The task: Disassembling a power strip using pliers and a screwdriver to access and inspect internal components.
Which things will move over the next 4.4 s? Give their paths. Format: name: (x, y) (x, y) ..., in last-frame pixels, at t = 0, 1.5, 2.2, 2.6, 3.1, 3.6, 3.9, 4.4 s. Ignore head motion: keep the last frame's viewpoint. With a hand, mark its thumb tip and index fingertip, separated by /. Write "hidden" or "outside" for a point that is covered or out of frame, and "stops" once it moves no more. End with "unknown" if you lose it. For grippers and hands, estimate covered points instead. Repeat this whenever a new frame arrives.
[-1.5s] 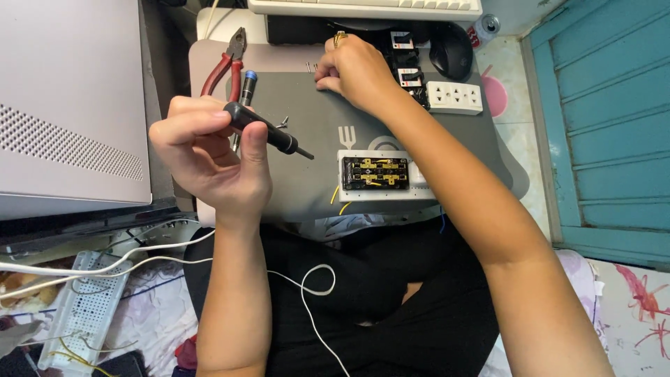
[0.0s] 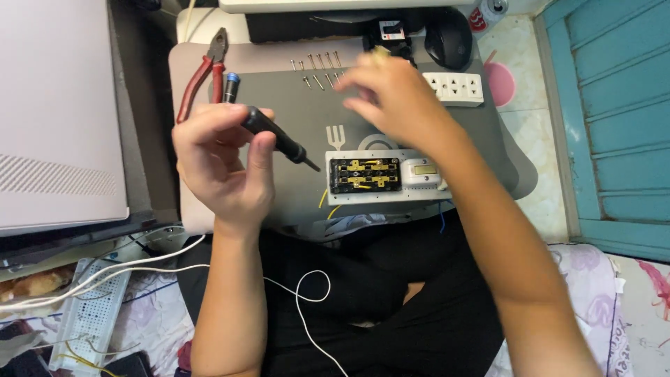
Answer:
black screwdriver: (278, 137) (444, 124) (441, 121) (445, 125) (448, 126) (445, 124) (444, 122) (413, 124)
left hand: (270, 136)/(237, 117) (429, 131)/(444, 131) (429, 136)/(439, 127) (430, 138)/(442, 129) (434, 140)/(444, 133) (435, 139)/(454, 127) (428, 137)/(444, 127) (416, 141)/(415, 129)
right hand: (347, 104)/(339, 92) (406, 150)/(426, 159) (410, 154)/(408, 155) (414, 152)/(411, 154) (407, 154)/(403, 153) (406, 163)/(402, 150) (407, 163)/(403, 153) (406, 159)/(409, 157)

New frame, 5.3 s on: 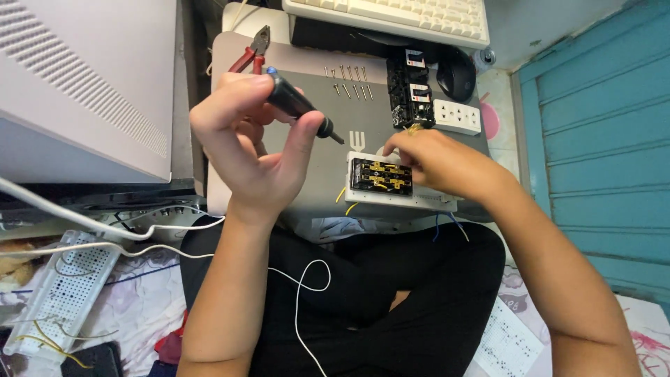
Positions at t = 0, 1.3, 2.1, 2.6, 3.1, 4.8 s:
black screwdriver: (301, 106) (298, 106) (288, 100) (330, 99) (341, 98) (362, 107)
left hand: (318, 116)/(263, 91) (313, 113)/(264, 88) (292, 101)/(253, 72) (330, 100)/(314, 66) (338, 100)/(330, 71) (354, 119)/(364, 95)
right hand: (421, 169)/(388, 160) (332, 99)/(331, 92) (354, 80)/(355, 82) unknown

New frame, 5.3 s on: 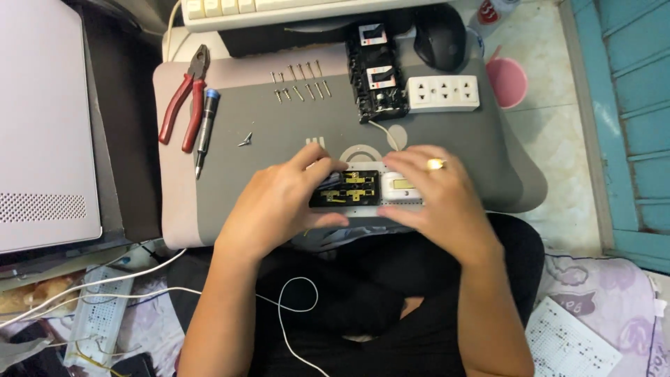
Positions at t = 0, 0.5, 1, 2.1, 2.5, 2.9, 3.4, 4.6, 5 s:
black screwdriver: (331, 178) (333, 181) hidden (333, 200) (321, 187) (323, 179) (318, 154) (358, 146) (365, 158)
black socket base with brass contacts and yellow wires: (344, 188) (349, 191) (341, 190) (467, 130) (455, 124) (449, 122) stops
white perforated mounting board: (378, 193) (378, 198) (380, 194) (376, 188) (376, 188) (360, 196) (328, 201) stops
left hand: (346, 222)/(339, 170) (342, 212)/(334, 176) (343, 215)/(331, 165) (340, 173)/(355, 160) (339, 168)/(343, 154) (330, 205)/(325, 172) (353, 152)/(317, 123) (354, 148)/(363, 128) (373, 160)/(376, 141)
right hand: (380, 210)/(387, 159) (378, 226)/(380, 168) (375, 226)/(393, 142) (463, 140)/(471, 115) (457, 132)/(476, 108) (382, 209)/(381, 173) (342, 211)/(352, 178) (343, 207)/(355, 171) (342, 205)/(356, 171)

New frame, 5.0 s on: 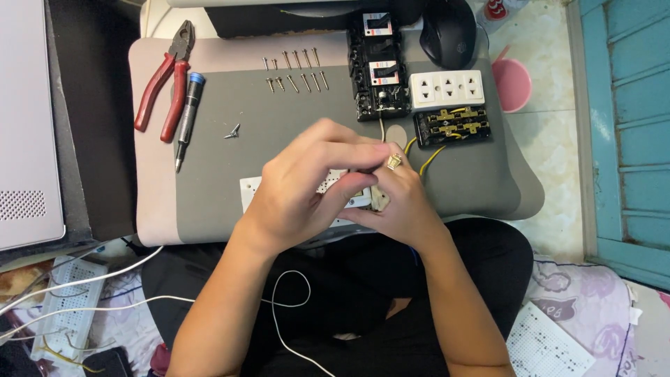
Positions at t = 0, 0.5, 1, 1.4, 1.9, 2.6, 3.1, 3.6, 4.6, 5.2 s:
black screwdriver: (364, 169) (355, 168) (356, 171) (356, 174) (271, 165) (121, 148) (72, 147) (64, 142) (101, 138) (112, 135)
left hand: (372, 170)/(378, 151) (374, 170)/(361, 151) (361, 170)/(376, 144) (367, 175)/(368, 148) (362, 178)/(358, 153) (158, 145)/(41, 140) (115, 140)/outside (105, 140)/outside (141, 136)/(22, 128) (152, 133)/(35, 123)
right hand: (333, 209)/(351, 174) (334, 210)/(352, 168) (338, 206)/(353, 168) (336, 206)/(352, 165) (340, 197)/(348, 169) (358, 174)/(372, 182) (320, 126)/(336, 128) (266, 50)/(266, 57) (280, 52)/(277, 53) (263, 81)/(283, 54)

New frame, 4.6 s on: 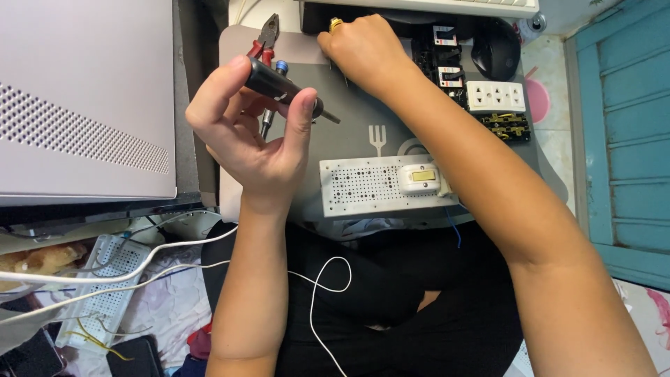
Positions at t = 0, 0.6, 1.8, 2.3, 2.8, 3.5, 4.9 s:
black screwdriver: (287, 90) (292, 89) (301, 91) (304, 92) (440, 140) hidden (462, 167)
white perforated mounting board: (386, 185) (386, 185) (386, 185) (386, 185) (386, 185) (371, 170) (368, 175)
left hand: (309, 95)/(239, 72) (314, 93)/(247, 70) (323, 95)/(259, 70) (325, 96)/(263, 68) (441, 151)/(441, 120) (470, 171)/(495, 164) (471, 185)/(466, 172)
right hand: (344, 50)/(343, 51) (329, 75)/(352, 52) (334, 70)/(347, 57) (346, 60)/(353, 45) (431, 185)/(433, 150) (428, 171)/(425, 161) (419, 183)/(419, 170)

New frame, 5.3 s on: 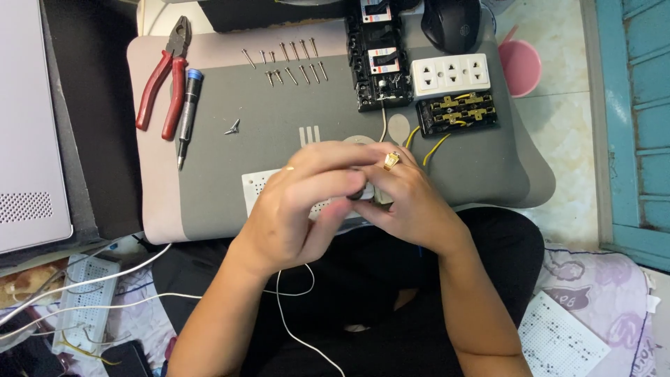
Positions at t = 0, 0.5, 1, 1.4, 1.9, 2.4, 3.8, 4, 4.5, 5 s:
black screwdriver: (357, 190) (359, 184) (367, 184) (329, 201) (167, 171) (85, 155) (97, 148) (131, 144) (311, 147) (310, 147)
white switch with cream rocker: (354, 187) (354, 187) (354, 187) (354, 187) (354, 187) (354, 187) (354, 187) (354, 187) (349, 190) (452, 165)
white perforated mounting board: (312, 197) (310, 195) (311, 194) (324, 182) (303, 204) (303, 204) (303, 204) (303, 204) (316, 201) (335, 193)
long metal screw: hidden hidden hidden hidden hidden (267, 108) (260, 86) stops
left hand: (347, 206)/(352, 188) (355, 213)/(360, 190) (352, 213)/(359, 186) (343, 213)/(304, 208) (183, 176)/(93, 172) (81, 150)/outside (106, 143)/(14, 141) (138, 144)/(63, 112) (327, 226)/(331, 168) (324, 228)/(318, 172)
right hand: (347, 202)/(350, 183) (347, 204)/(349, 180) (344, 205)/(343, 170) (351, 199)/(358, 198) (346, 196)/(345, 188) (266, 92)/(271, 92) (263, 61)/(266, 51) (272, 80)/(266, 59) (344, 212)/(334, 177) (430, 202)/(473, 148)

